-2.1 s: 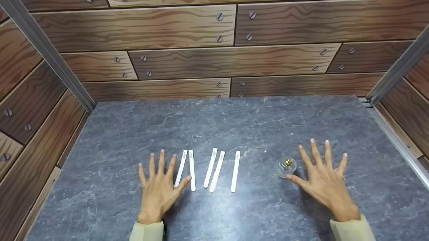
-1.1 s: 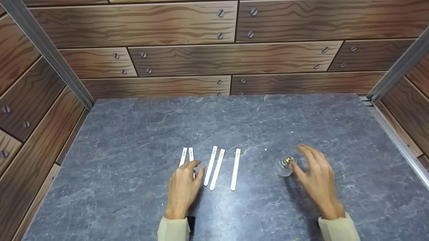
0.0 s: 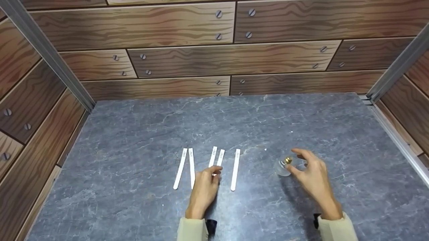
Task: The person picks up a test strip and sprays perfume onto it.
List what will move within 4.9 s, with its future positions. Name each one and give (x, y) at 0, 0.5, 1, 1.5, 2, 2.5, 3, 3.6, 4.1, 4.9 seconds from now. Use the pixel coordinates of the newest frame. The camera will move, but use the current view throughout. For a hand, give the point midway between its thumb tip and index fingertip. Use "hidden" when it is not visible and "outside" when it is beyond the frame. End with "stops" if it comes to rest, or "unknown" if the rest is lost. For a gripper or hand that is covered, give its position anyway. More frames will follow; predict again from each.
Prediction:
left hand: (226, 174) (231, 176) (234, 176) (240, 178) (240, 179) (242, 183) (241, 181) (241, 186) stops

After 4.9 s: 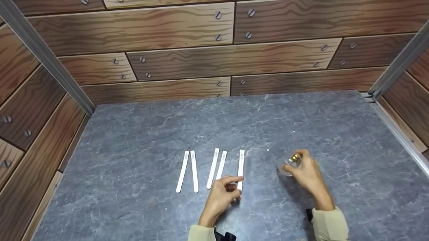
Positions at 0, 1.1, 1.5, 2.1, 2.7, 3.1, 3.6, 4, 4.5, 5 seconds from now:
white paper test strip: (241, 171) (243, 171) (244, 171) (245, 171) (251, 171) stops
glass perfume bottle with gold nozzle: (291, 164) (293, 167) (296, 164) (291, 162) (282, 165) (281, 166) (280, 166) (283, 163) stops
left hand: (247, 188) (248, 188) (250, 188) (254, 188) stops
right hand: (293, 162) (291, 164) (293, 159) (285, 153) (277, 159) (276, 161) (276, 160) (279, 156) stops

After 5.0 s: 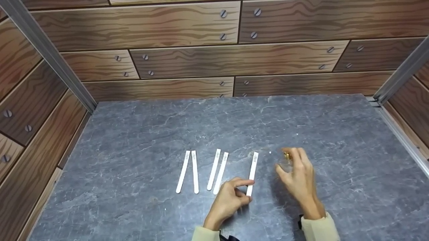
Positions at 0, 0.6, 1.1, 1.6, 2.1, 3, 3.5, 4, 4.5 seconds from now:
white paper test strip: (252, 174) (254, 173) (251, 162) (257, 163) (254, 150) (254, 144) (263, 145) (267, 141) (266, 142)
glass perfume bottle with gold nozzle: (288, 167) (290, 165) (299, 164) (300, 163) stops
left hand: (258, 191) (259, 191) (257, 182) (263, 180) (261, 168) (264, 163) (269, 157) (269, 156) (255, 162)
right hand: (284, 160) (287, 157) (293, 155) stops

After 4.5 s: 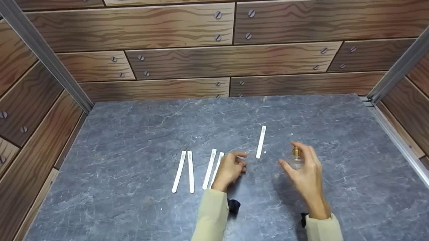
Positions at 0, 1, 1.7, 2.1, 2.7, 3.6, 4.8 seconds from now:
left hand: (250, 162) (225, 172) (221, 172) (219, 173) (216, 177) (218, 180) (220, 184)

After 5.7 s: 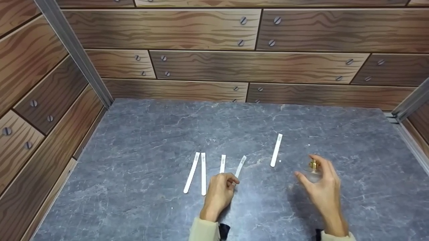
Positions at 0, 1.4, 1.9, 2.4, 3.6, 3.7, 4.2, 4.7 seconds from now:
white paper test strip: (237, 173) (257, 174) (261, 175) (267, 177) stops
glass perfume bottle with gold nozzle: (313, 174) (306, 174) (303, 175) (302, 177) (302, 177) (303, 177) (301, 176) (304, 178)
left hand: (241, 186) (258, 191) (264, 193) (269, 194) stops
right hand: (306, 166) (299, 167) (296, 168) (296, 170) (298, 170) (299, 169) (296, 169) (300, 170)

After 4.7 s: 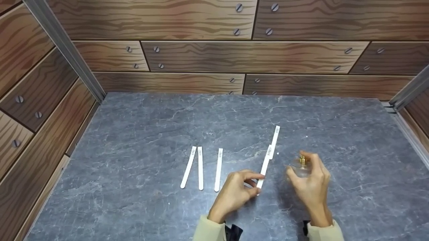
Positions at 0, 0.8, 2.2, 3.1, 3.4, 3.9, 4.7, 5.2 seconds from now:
white paper test strip: (264, 168) (263, 167) (259, 154) (259, 151) (258, 151) (260, 150) (261, 145) (259, 139)
left hand: (267, 186) (266, 184) (265, 170) (265, 167) (265, 165) (268, 163) (267, 161) (263, 154)
right hand: (298, 162) (301, 161) (306, 160) stops

